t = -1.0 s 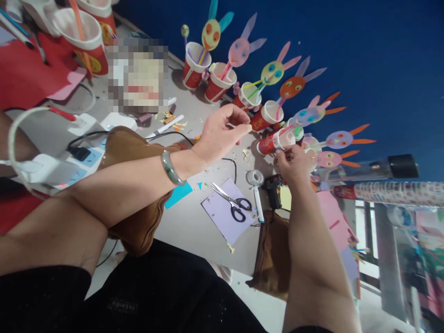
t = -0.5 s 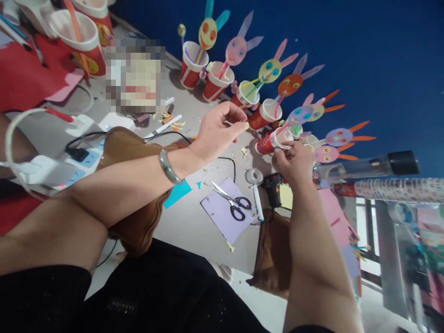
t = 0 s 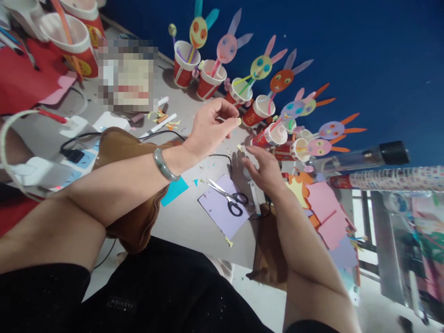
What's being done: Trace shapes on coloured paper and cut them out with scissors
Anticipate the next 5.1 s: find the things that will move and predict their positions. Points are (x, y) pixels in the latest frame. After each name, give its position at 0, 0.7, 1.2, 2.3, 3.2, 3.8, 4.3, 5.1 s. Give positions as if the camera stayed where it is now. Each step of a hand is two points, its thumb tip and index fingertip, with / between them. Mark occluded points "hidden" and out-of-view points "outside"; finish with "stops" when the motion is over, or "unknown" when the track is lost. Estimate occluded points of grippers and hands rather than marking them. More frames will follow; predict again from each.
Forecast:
left hand: (238, 121)/(235, 116) (236, 118)/(233, 114) (238, 118)/(233, 114) (238, 120)/(233, 115) (239, 121)/(235, 117) (230, 117)/(232, 114) (236, 116)/(233, 112) (246, 117)/(234, 116)
right hand: (243, 158)/(243, 149) (228, 128)/(238, 124) (219, 133)/(230, 127) (265, 139)/(264, 139) (255, 166)/(254, 166) (240, 170)/(239, 157) unknown

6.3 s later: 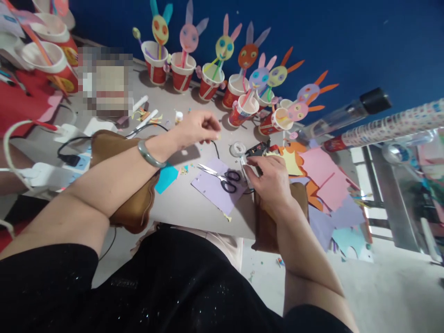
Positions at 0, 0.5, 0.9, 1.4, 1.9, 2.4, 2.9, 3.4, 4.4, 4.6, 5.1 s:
red paper cup with lilac, pink-eared bunny: (243, 111) (243, 111) (256, 108) (276, 109) (242, 113) stops
small yellow paper piece: (219, 135) hidden hidden hidden hidden (216, 113) (210, 101) (207, 97) hidden hidden (225, 144)
small white tape roll: (237, 149) (237, 149) (237, 149) (237, 149) (237, 149) (237, 149) (256, 133) (238, 147) hidden hidden (238, 147)
left hand: (217, 137)/(218, 130) (205, 161)/(216, 162) (204, 161)/(216, 163) (200, 167)/(210, 171) (200, 169)/(210, 172) (215, 113)/(216, 109) (210, 98)/(213, 90) (211, 93)/(214, 85) (204, 194)/(210, 199) (199, 193)/(205, 198) (223, 145)/(225, 140)
right hand: (246, 165)/(243, 161) (245, 120)/(248, 111) (262, 118)/(263, 115) (282, 120)/(283, 116) (244, 122)/(244, 119) (242, 142)/(242, 136) (249, 138)/(256, 124) (237, 153)/(237, 141) (191, 127)/(186, 114) (187, 130)/(181, 118) (235, 169)/(236, 168)

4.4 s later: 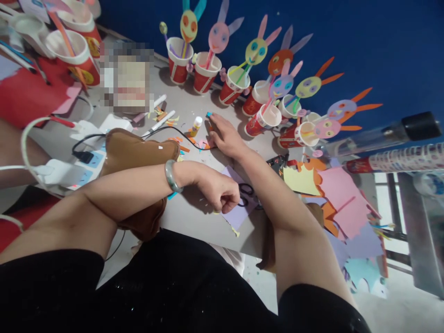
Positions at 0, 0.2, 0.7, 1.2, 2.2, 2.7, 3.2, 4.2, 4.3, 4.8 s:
small yellow paper piece: hidden hidden (244, 157) (245, 147) (249, 168) (250, 170) (252, 158) (253, 154) stops
black-handled scissors: (244, 193) (244, 193) (244, 193) (245, 190) (308, 165) (305, 166) (330, 174) (279, 171) stops
left hand: (215, 206)/(222, 213) (210, 205)/(217, 212) (241, 157)/(245, 153) (241, 147)/(243, 141) (247, 168)/(247, 162) (251, 171)/(250, 171) (253, 162)/(249, 163) (253, 155)/(248, 157) stops
right hand: (207, 132)/(203, 117) (204, 135)/(198, 121) (250, 182)/(250, 181) (250, 195)/(250, 190) (249, 169)/(247, 176) (251, 167)/(249, 173) (265, 174)/(264, 181) (247, 187)/(245, 191) stops

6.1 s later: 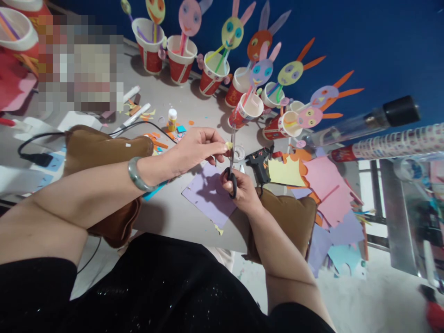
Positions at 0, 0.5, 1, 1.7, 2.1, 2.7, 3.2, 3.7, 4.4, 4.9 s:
left hand: (227, 147)/(222, 149) (226, 146)/(222, 148) (226, 145)/(222, 147) (226, 144)/(221, 146) (226, 145)/(222, 148) (228, 147)/(223, 151) (227, 148)/(222, 151) (226, 147)/(222, 149) (229, 137)/(225, 148) (227, 146)/(223, 148)

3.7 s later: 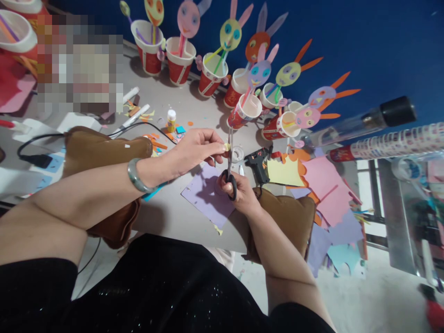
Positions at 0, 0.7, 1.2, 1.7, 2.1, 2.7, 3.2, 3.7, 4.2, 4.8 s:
small yellow paper piece: (226, 146) (225, 145) (225, 145) (225, 144) (224, 144) (224, 142) (223, 142) (223, 140) stops
left hand: (225, 147)/(221, 149) (228, 138)/(224, 149) (226, 147)/(222, 149) (226, 146)/(220, 148) (228, 136)/(221, 147) (224, 145)/(219, 147) (224, 144)/(217, 146) (226, 143)/(220, 146) (223, 142)/(218, 144) (224, 139)/(218, 141)

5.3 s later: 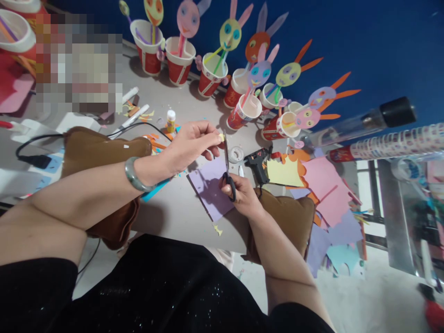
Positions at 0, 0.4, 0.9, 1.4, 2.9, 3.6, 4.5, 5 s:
small yellow paper piece: (221, 138) (221, 136) (220, 135) (220, 134) (223, 149) (222, 149) (222, 146) (221, 145)
left hand: (225, 136)/(217, 140) (227, 141)/(219, 142) (224, 139)/(217, 141) (223, 136)/(216, 139) (222, 152)/(218, 153) (221, 151)/(218, 152) (219, 147)/(215, 147) (219, 145)/(215, 146)

